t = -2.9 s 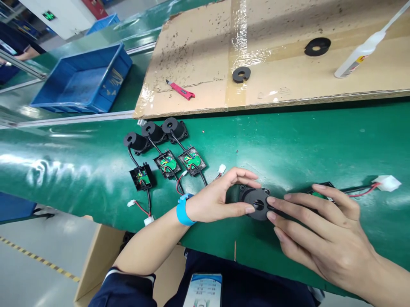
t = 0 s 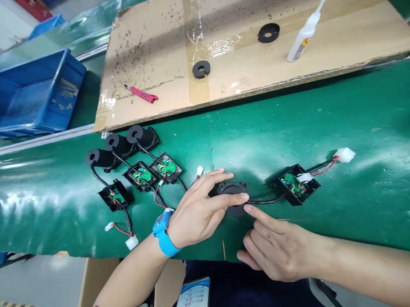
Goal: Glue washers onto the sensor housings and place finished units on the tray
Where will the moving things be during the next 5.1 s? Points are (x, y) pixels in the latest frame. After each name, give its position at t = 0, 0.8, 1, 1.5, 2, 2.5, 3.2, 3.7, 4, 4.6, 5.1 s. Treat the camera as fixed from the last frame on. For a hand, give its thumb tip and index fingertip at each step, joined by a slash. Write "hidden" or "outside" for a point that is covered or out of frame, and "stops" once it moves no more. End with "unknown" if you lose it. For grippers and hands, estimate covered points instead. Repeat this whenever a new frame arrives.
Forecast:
left hand: (221, 200)/(244, 198) (217, 200)/(243, 198) (217, 200)/(243, 198) (217, 200)/(243, 198) (218, 201)/(244, 199) (223, 203)/(244, 205) (223, 200)/(244, 210) (223, 201)/(243, 210) (225, 202)/(242, 211) (233, 203)/(238, 215) (234, 203)/(237, 216)
right hand: (238, 253)/(254, 240) (236, 261)/(255, 246) (236, 270)/(253, 239) (236, 279)/(252, 242) (236, 275)/(253, 244) (237, 265)/(252, 241) (248, 270)/(250, 264) (248, 272)/(252, 268) (252, 277)/(247, 268) (252, 263)/(249, 264) (246, 266)/(247, 264)

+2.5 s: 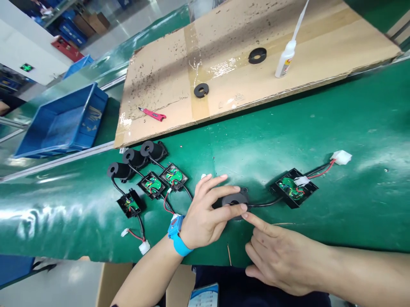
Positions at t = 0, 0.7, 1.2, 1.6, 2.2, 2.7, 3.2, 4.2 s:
left hand: (224, 208)/(244, 209) (224, 204)/(245, 214) (224, 206)/(243, 214) (227, 206)/(242, 215) (233, 207)/(239, 218) (234, 207)/(238, 219) (222, 203)/(240, 215) (236, 227)/(243, 215)
right hand: (243, 271)/(257, 247) (254, 275)/(255, 270) (254, 278)/(258, 274) (260, 285)/(254, 275) (259, 270)/(256, 271) (253, 273)/(253, 271) (261, 290)/(254, 275) (255, 280)/(256, 271)

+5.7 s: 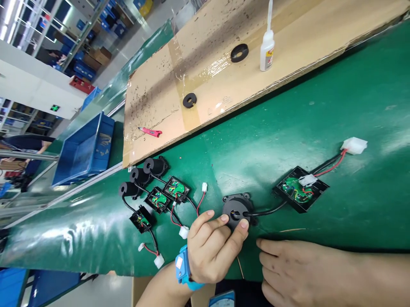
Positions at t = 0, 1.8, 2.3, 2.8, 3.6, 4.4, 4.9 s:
black sensor housing with washer and wired circuit box: (236, 211) (236, 219) (223, 225) (208, 191) (190, 174) (187, 170) (186, 171)
open black sensor housing with wired circuit box: hidden hidden outside (371, 120) (258, 149) stops
left hand: (236, 227)/(244, 225) (238, 236)/(248, 223) (227, 250)/(237, 224) (210, 198)/(217, 193) (185, 182)/(193, 176) (184, 186)/(192, 172) (187, 185)/(193, 172)
right hand: (268, 288)/(270, 282) (261, 238)/(289, 233) unknown

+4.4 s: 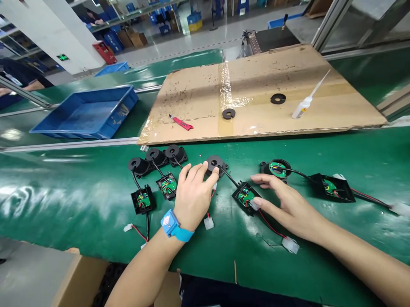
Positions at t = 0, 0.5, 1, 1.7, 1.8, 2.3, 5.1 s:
right hand: (253, 198)/(249, 181) (237, 191)/(237, 189) (242, 190)/(236, 185) (244, 185)/(233, 180) (244, 185)/(233, 180) (258, 198)/(249, 183) unknown

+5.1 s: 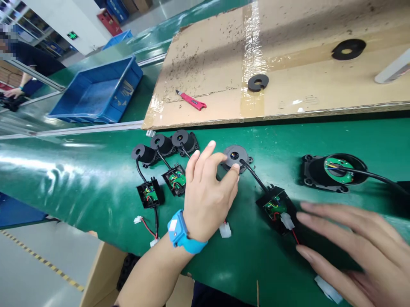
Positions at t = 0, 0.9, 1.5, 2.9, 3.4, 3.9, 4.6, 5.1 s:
black sensor housing with washer and wired circuit box: (236, 159) (281, 219) outside outside outside outside outside outside
left hand: (233, 174)/(236, 169) (276, 212)/(275, 213) outside unknown

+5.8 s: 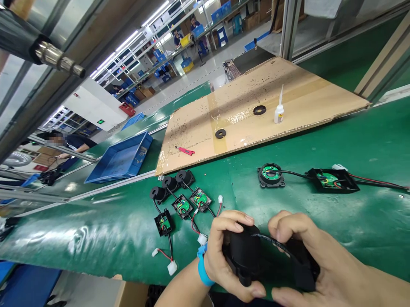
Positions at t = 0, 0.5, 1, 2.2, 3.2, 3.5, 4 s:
black sensor housing with washer and wired circuit box: (245, 253) (249, 254) (242, 254) (225, 184) (204, 173) (198, 170) (198, 170)
left hand: outside/(241, 231) outside/(241, 231) outside/(235, 226) (218, 193)/(224, 190) (222, 171)/(224, 160) (226, 137)/(225, 127) (255, 187)/(248, 164)
right hand: (276, 265)/(282, 247) (291, 249)/(289, 246) (286, 242)/(283, 237) (254, 229)/(248, 214) (290, 156)/(290, 145) (281, 127)/(289, 114) (273, 117)/(278, 119)

